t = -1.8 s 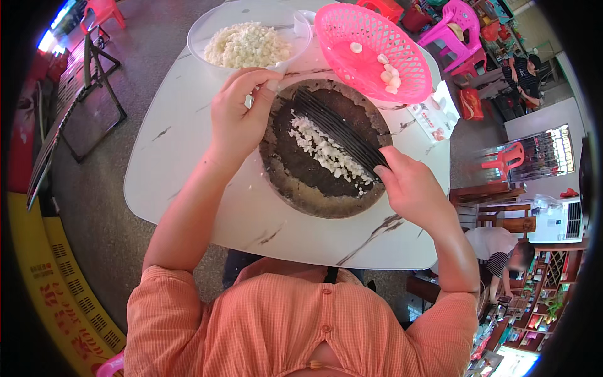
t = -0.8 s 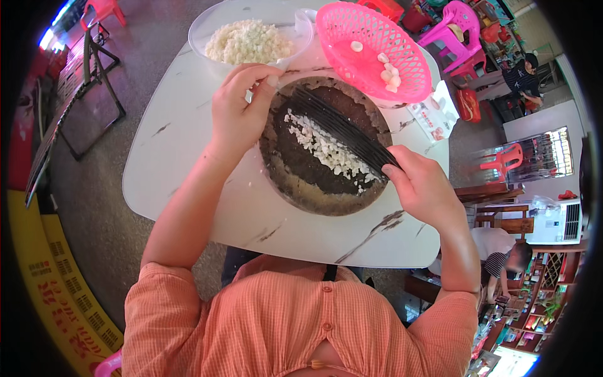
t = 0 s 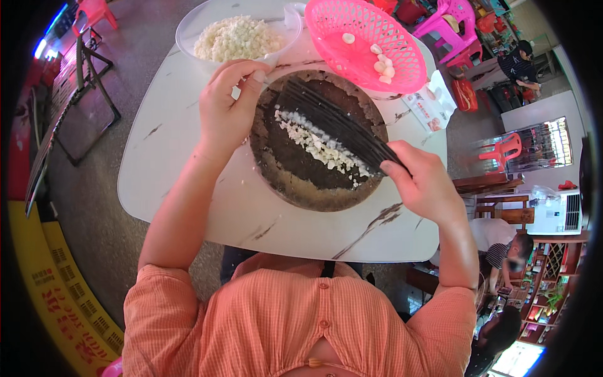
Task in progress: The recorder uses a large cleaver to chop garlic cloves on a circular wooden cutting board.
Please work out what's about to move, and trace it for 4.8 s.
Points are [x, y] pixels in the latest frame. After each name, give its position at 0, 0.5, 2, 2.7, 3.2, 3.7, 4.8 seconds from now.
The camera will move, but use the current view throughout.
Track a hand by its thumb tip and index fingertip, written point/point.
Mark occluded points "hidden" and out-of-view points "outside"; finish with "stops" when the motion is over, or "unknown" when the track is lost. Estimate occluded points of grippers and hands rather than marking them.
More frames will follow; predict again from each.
large black cleaver: [349, 132] [343, 148] [357, 132] [376, 155] [390, 154] [399, 152] [337, 174]
batch of minced garlic: [319, 145] [319, 145] [319, 145] [336, 153] [329, 137] [329, 137] [336, 128]
left hand: [261, 72]/[262, 67] [252, 68]/[255, 63] [259, 71]/[261, 64] [344, 139]/[350, 127] [306, 98]/[307, 88] [295, 109]/[298, 95] [354, 140]/[346, 102]
right hand: [385, 165]/[385, 151] [383, 178]/[381, 162] [381, 164]/[383, 156] [390, 170]/[384, 168] [409, 176]/[404, 175] [418, 188]/[416, 169] [345, 184]/[337, 175]

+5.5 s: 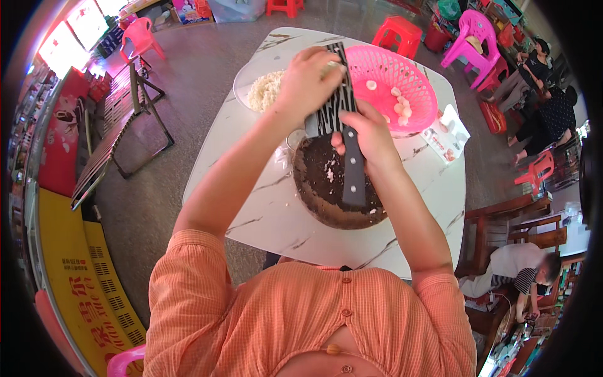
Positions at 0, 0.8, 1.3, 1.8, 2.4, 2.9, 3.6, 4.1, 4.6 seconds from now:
large black cleaver: [335, 111] [431, 186] [407, 203] [367, 200] [339, 128] [376, 134] [438, 152] stops
handful of peeled garlic cloves: [402, 108] [402, 108] [402, 108] [402, 108] [402, 108] [402, 108] [390, 111] [381, 115] [375, 114]
left hand: [343, 70]/[336, 56] [345, 159]/[343, 141] [355, 157]/[352, 146] [373, 175]/[368, 151] [350, 108]/[358, 76] [297, 57]/[291, 47] [393, 108]/[388, 92] [386, 118]/[386, 106] [377, 110]/[380, 104]
right hand: [345, 113]/[342, 110] [444, 203]/[440, 195] [417, 220]/[412, 215] [373, 210]/[368, 202] [349, 128]/[342, 122] [391, 149]/[383, 142] [441, 175]/[439, 166] stops

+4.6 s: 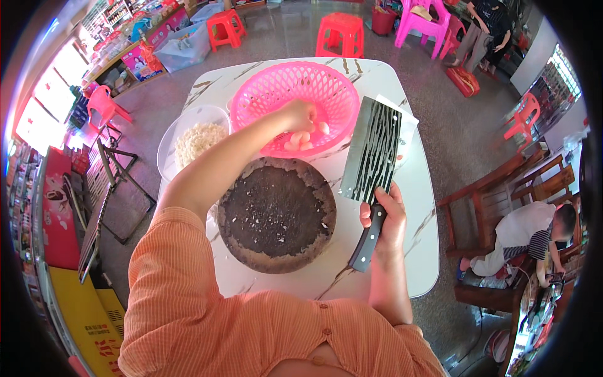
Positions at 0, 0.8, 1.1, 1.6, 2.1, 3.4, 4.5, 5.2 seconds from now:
large black cleaver: [371, 165] [369, 166] [356, 166] [340, 186] [314, 211] [309, 206] [317, 220] [314, 215]
handful of peeled garlic cloves: [303, 135] [294, 132] [277, 211] [276, 212] [276, 215] stops
left hand: [309, 127]/[313, 119] [292, 142]/[296, 127] [277, 227]/[284, 206] [278, 204]/[278, 196] [278, 205]/[278, 200] [276, 204]/[277, 199] [287, 218]/[286, 216] [285, 216]/[284, 216]
right hand: [380, 187]/[378, 181] [377, 187]/[373, 179] [368, 187]/[365, 180] [352, 217]/[351, 195] [347, 234]/[340, 214] [351, 230]/[345, 213] [363, 243]/[356, 228] [352, 238]/[343, 223]

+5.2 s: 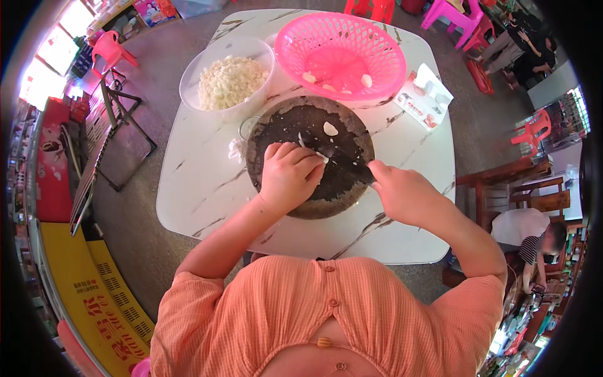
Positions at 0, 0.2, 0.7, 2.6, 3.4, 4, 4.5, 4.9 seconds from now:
large black cleaver: [349, 165] [352, 168] [344, 165] [344, 159] [339, 152] [323, 157] [344, 177] [352, 176]
handful of peeled garlic cloves: [320, 157] [319, 157] [322, 160] [318, 162] [317, 162] [318, 171] [289, 162] [294, 160]
left hand: [318, 161]/[318, 161] [318, 162]/[320, 161] [318, 164]/[317, 161] [302, 161]/[302, 157] [304, 162]/[304, 159] [309, 169]/[307, 161] [277, 163]/[276, 152] [290, 169]/[285, 157]
right hand: [384, 193]/[378, 177] [388, 198]/[390, 185] [375, 187]/[377, 176] [370, 192]/[374, 172] [361, 186]/[367, 167] [344, 183]/[351, 171] [372, 206]/[376, 188] [378, 206]/[383, 188]

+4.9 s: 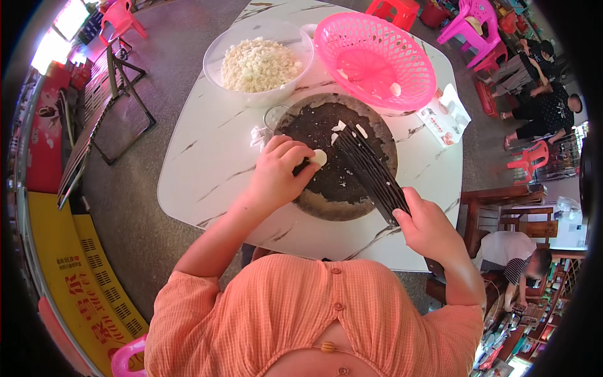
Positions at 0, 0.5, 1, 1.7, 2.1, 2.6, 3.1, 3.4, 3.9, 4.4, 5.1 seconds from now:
large black cleaver: [376, 181] [355, 183] [353, 175] [354, 170] [361, 175] [357, 160] [377, 173] [375, 179] [356, 190] [353, 185] [350, 182]
handful of peeled garlic cloves: [319, 157] [343, 146] [341, 144] [347, 138] [347, 137] [318, 157] [321, 158] [327, 164] [349, 143] stops
left hand: [313, 166]/[312, 153] [311, 165]/[313, 159] [311, 163]/[313, 158] [316, 159]/[319, 154] [315, 156]/[318, 152] [300, 150]/[302, 142] [315, 169]/[320, 154] [322, 181]/[329, 175] [319, 176]/[323, 172] [314, 177]/[318, 172] [312, 177]/[317, 173]
right hand: [398, 213]/[403, 197] [377, 213]/[379, 199] [380, 213]/[384, 193] [374, 196]/[378, 182] [383, 208]/[389, 191] [375, 192]/[384, 178] [397, 204]/[404, 188] [397, 212]/[403, 197] [383, 227]/[387, 215] [380, 224]/[385, 210] [380, 220]/[385, 207]

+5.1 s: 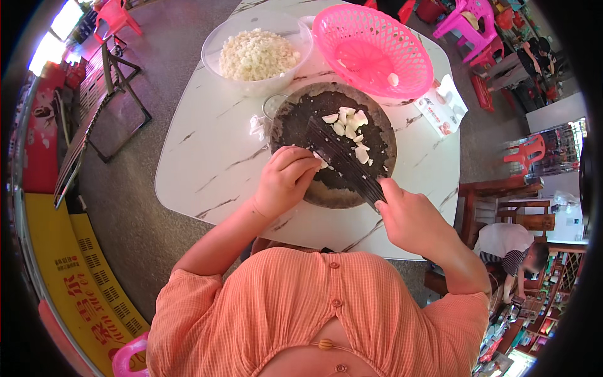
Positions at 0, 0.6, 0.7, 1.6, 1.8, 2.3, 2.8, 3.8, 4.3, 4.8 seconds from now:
large black cleaver: [351, 170] [367, 149] [383, 134] [369, 130] [362, 136] [354, 144] [342, 143] [363, 129] [386, 124] [378, 138]
handful of peeled garlic cloves: [348, 130] [338, 150] [341, 135] stops
peeled garlic clove: [393, 80] [393, 80] [393, 80] [393, 80] [393, 80] [393, 80] [393, 80] [364, 27] [301, 143] [311, 145]
left hand: [313, 166]/[318, 161] [319, 165]/[324, 159] [324, 157]/[328, 151] [306, 129]/[304, 123] [307, 130]/[305, 126] [292, 104]/[290, 100] [329, 74]/[331, 68] [357, 41]/[364, 20] [303, 154]/[308, 135] [310, 156]/[313, 137]
right hand: [382, 206]/[386, 194] [388, 181]/[394, 165] [397, 169]/[405, 155] [385, 165]/[393, 150] [382, 167]/[388, 150] [373, 170]/[382, 160] [370, 184]/[367, 168] [393, 167]/[392, 154] [410, 163]/[411, 151] [393, 166]/[400, 157]

